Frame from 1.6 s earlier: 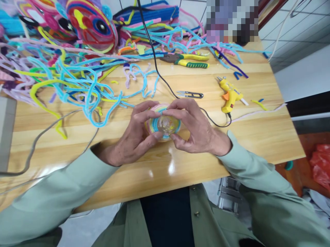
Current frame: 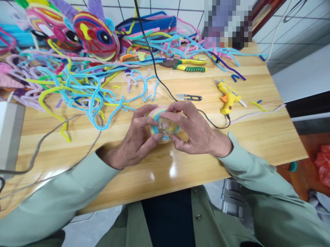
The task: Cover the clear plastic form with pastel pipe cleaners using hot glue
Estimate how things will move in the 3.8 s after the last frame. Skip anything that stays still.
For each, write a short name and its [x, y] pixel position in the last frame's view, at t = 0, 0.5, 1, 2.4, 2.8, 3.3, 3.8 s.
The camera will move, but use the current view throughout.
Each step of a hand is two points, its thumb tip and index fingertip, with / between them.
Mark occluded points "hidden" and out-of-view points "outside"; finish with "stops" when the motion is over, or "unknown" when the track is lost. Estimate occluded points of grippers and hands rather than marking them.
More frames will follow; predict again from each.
left hand: [160, 136]/[159, 122] [160, 137]/[159, 122] [162, 138]/[159, 122] [164, 141]/[159, 122] stops

